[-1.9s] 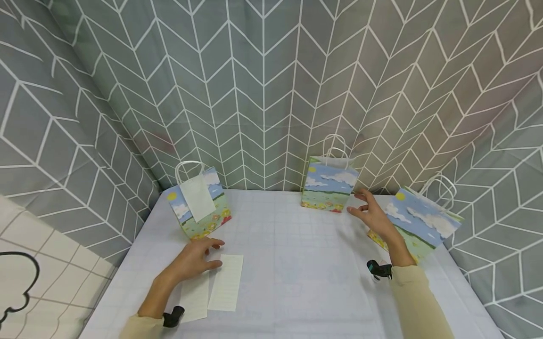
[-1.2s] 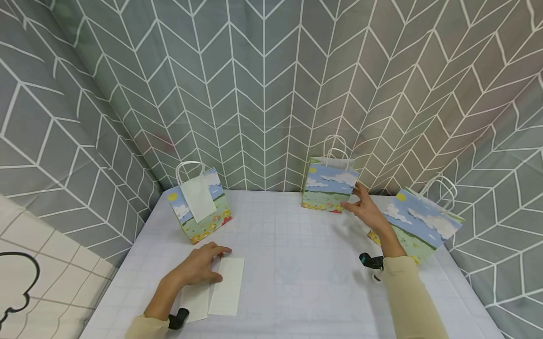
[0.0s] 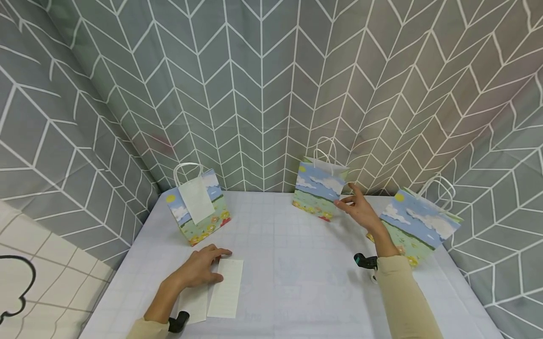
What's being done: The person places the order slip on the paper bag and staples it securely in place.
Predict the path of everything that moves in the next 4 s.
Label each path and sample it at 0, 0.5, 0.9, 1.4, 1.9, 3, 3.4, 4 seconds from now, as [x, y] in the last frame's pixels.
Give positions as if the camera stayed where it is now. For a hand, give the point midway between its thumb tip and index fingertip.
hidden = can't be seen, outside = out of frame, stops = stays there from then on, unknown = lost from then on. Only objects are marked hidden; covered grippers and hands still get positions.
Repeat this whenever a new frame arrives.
landscape-print paper bag: [319, 189] [318, 189] [316, 190] [307, 195] [297, 200] [282, 215] [278, 224] [277, 232]
white order slip: [226, 288] [225, 288] [226, 288] [227, 288] [232, 283] [275, 241] [267, 237] [273, 232]
left hand: [224, 270] [224, 270] [224, 269] [225, 266] [232, 259] [260, 237] [260, 229] [264, 220]
right hand: [344, 191] [339, 192] [336, 194] [328, 197] [319, 202] [302, 215] [298, 220] [297, 228]

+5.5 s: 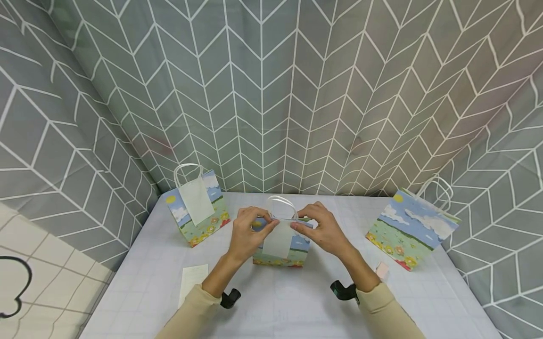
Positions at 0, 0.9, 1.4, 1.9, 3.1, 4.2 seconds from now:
right hand: [291, 226] [293, 226] [294, 227] [294, 227] [330, 239] [377, 267]

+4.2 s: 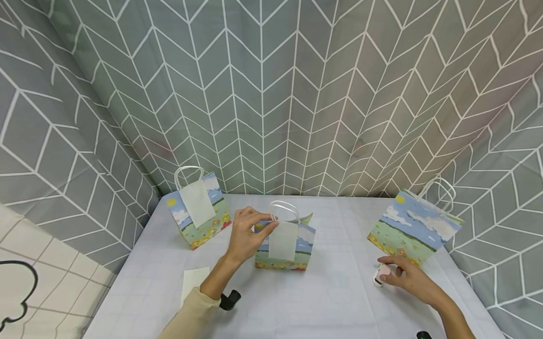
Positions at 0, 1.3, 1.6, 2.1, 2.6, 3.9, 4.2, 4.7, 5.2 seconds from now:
small pink stapler: [382, 274] [382, 273] [381, 273] [379, 272] [364, 258] [315, 197] [298, 201] [284, 213] [284, 214]
right hand: [379, 269] [379, 272] [378, 272] [375, 269] [360, 256] [308, 197] [293, 201] [276, 213] [276, 215]

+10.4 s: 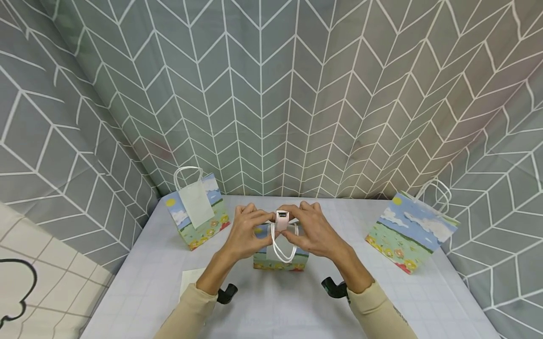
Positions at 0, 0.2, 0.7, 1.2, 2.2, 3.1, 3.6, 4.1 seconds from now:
landscape-print paper bag: [281, 246] [281, 246] [281, 246] [281, 246] [281, 246] [282, 245] [281, 245] [275, 236]
white order slip: [280, 245] [280, 245] [280, 245] [280, 244] [280, 244] [281, 243] [279, 242] [274, 231]
small pink stapler: [282, 221] [282, 221] [282, 222] [281, 221] [283, 217] [302, 204] [328, 203] [344, 218]
left hand: [277, 228] [277, 227] [277, 229] [277, 229] [275, 224] [267, 227] [258, 242] [250, 234]
right hand: [277, 225] [277, 225] [278, 225] [277, 225] [277, 221] [298, 206] [325, 205] [341, 220]

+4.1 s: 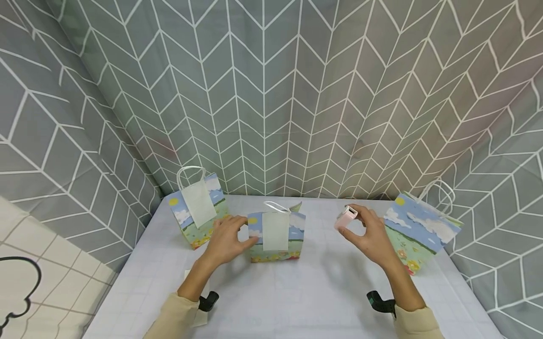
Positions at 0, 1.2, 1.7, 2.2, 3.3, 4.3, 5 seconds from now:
landscape-print paper bag: [277, 235] [255, 212] stops
white order slip: [276, 231] [255, 205] stops
small pink stapler: [346, 218] [364, 276] [373, 286] stops
left hand: [252, 233] [232, 215] [230, 213] [232, 214] [223, 223] [206, 276] [203, 281]
right hand: [343, 219] [360, 276] [372, 287] [377, 286] [413, 263] [446, 250] [443, 244]

